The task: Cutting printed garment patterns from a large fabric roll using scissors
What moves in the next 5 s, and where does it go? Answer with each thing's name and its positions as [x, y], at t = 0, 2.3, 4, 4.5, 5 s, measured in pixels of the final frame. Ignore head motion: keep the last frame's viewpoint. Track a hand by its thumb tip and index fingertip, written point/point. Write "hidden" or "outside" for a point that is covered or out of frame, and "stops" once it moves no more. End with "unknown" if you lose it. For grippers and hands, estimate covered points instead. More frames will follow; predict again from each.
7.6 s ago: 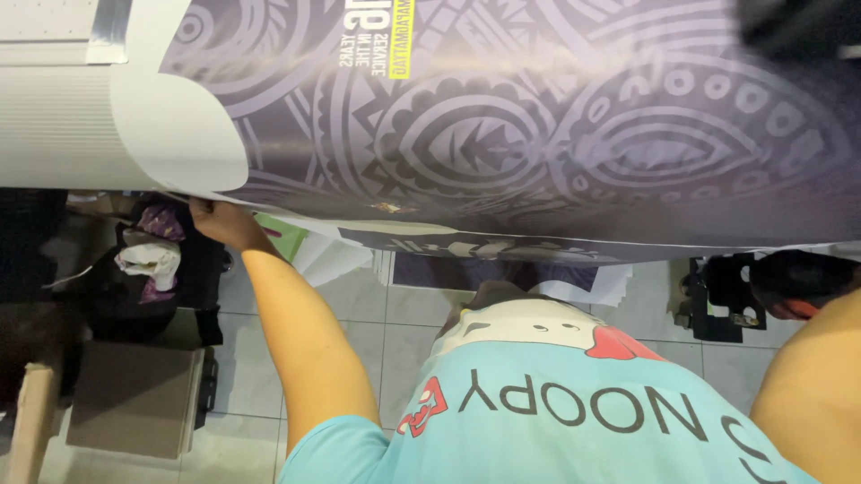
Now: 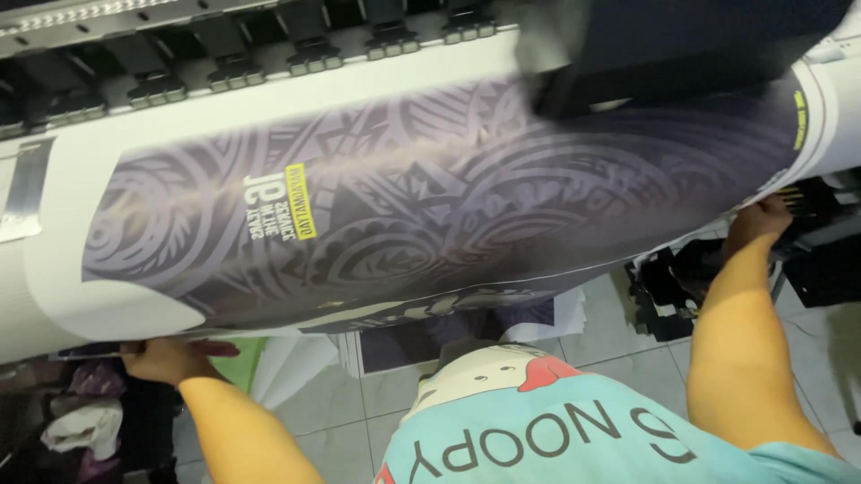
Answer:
pink-handled scissors: [145, 348] [151, 349] [167, 348] [170, 346] [175, 345]
large purple patterned print roll sheet: [444, 208] hidden hidden [457, 198] [467, 185]
left hand: [143, 324]/[136, 319] [151, 340]/[128, 336] [170, 330]/[157, 325] [173, 327]/[161, 321] [178, 331]/[166, 320]

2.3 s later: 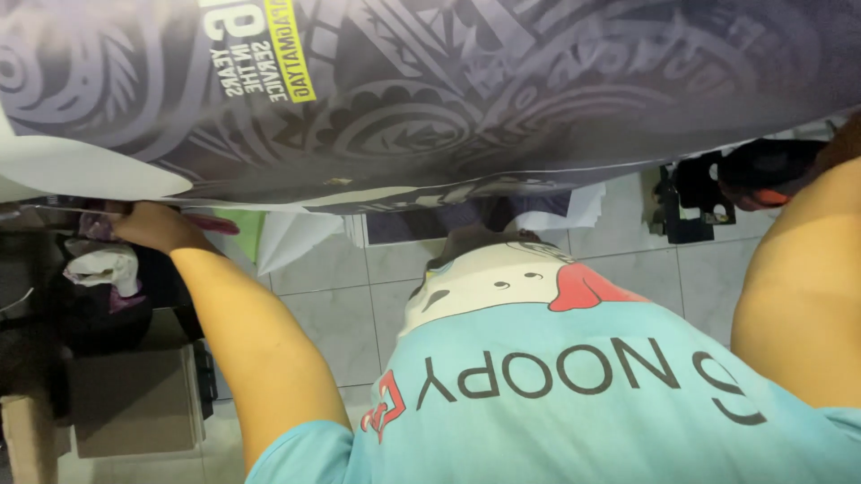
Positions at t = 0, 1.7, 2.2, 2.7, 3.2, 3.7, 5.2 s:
pink-handled scissors: [137, 208] [150, 211] [155, 209] [160, 208] [250, 256] hidden [766, 230]
large purple patterned print roll sheet: hidden hidden [488, 60] [501, 46] [499, 77] [419, 89] [624, 7]
left hand: [134, 199]/[108, 193] [149, 191]/[133, 185] [154, 188]/[138, 181] [160, 193]/[144, 180] [171, 251]/[160, 240] unknown

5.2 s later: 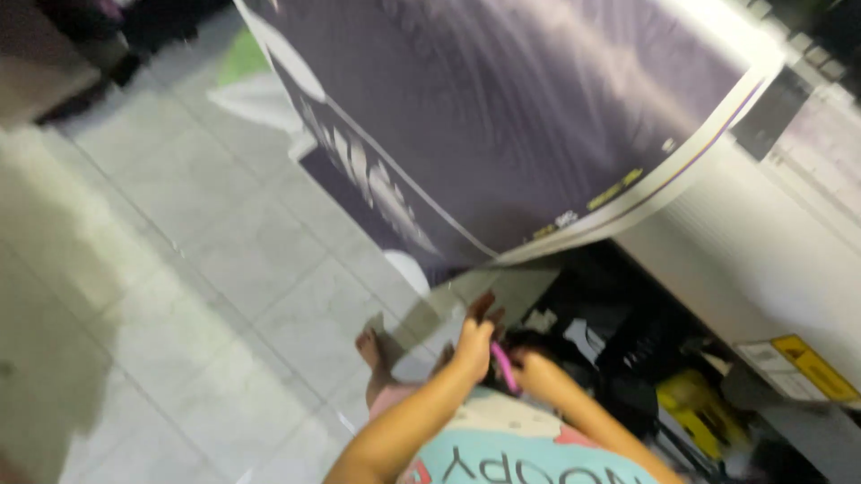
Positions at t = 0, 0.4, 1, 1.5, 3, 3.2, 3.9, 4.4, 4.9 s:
pink-handled scissors: [500, 360] [580, 321] [534, 301] [526, 311] [438, 236] [438, 239] [419, 212] [397, 194] [370, 165]
printed shirt panel with ship crest: [363, 175] [363, 175] [363, 175] [422, 218] [410, 230] [404, 224] [381, 199] [371, 193] [359, 199]
left hand: [492, 321]/[484, 296] [450, 296]/[439, 288] [477, 287]/[470, 283] [486, 287]/[475, 296] [469, 309]/[455, 316] [463, 314]/[449, 321] [410, 339]/[395, 331] [365, 356]/[353, 347] [333, 364]/[325, 354]
right hand: [502, 373]/[507, 369] [583, 348]/[595, 328] [533, 322]/[543, 314] [523, 330]/[532, 322] [436, 256]/[448, 259] [437, 255]/[445, 256] [415, 233]/[427, 232] [395, 217]/[403, 212] [367, 185]/[380, 185]

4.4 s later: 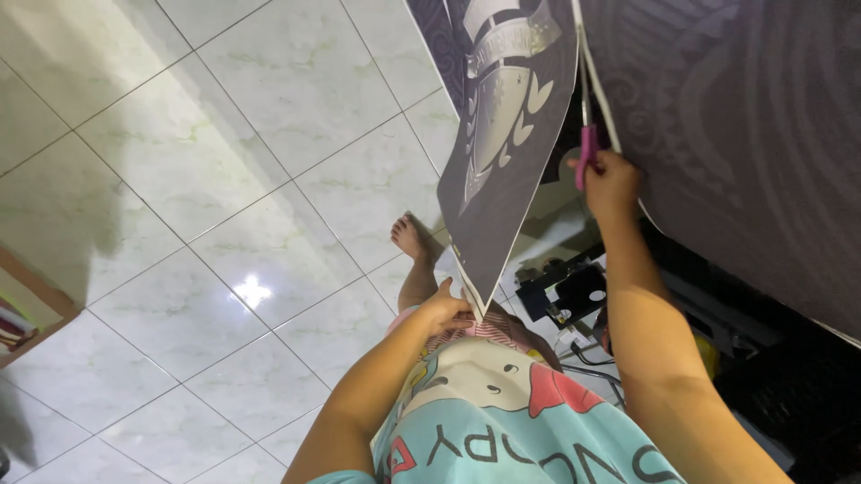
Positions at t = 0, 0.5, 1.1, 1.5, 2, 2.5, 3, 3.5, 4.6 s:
pink-handled scissors: [587, 129] [576, 73] [554, 24] outside outside outside outside outside [622, 334]
printed shirt panel with ship crest: [509, 74] [482, 76] [436, 80] [407, 84] [380, 73] [371, 71] [375, 62] [371, 68] [472, 138]
left hand: [474, 310]/[447, 280] [438, 311]/[416, 282] [386, 315]/[367, 286] [353, 322]/[339, 298] [362, 343]/[344, 324] [384, 351]/[364, 337] [387, 354]/[366, 342] [377, 359]/[357, 346] outside
right hand: [571, 162]/[583, 158] [558, 107]/[574, 112] [542, 62]/[549, 71] outside/[517, 24] outside outside outside outside [576, 304]/[602, 309]

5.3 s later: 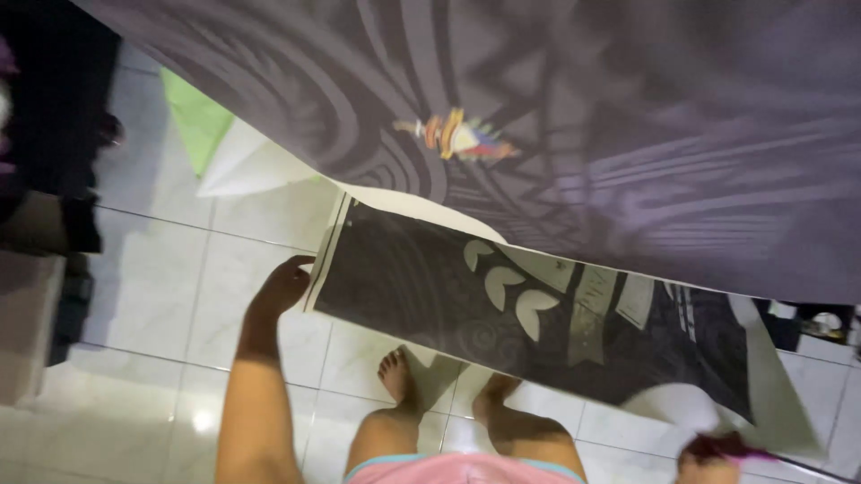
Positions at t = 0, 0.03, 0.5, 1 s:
pink-handled scissors: [748, 452] [732, 439] [625, 341] [628, 323]
printed shirt panel with ship crest: [545, 302] [539, 299] [512, 222] [518, 186]
left hand: [304, 281]/[316, 264] [312, 274]/[319, 261] [346, 242]/[345, 230] [354, 236]/[351, 224]
right hand: [705, 435]/[729, 431] [688, 418]/[709, 419] [606, 328]/[610, 328] [591, 322]/[601, 313]

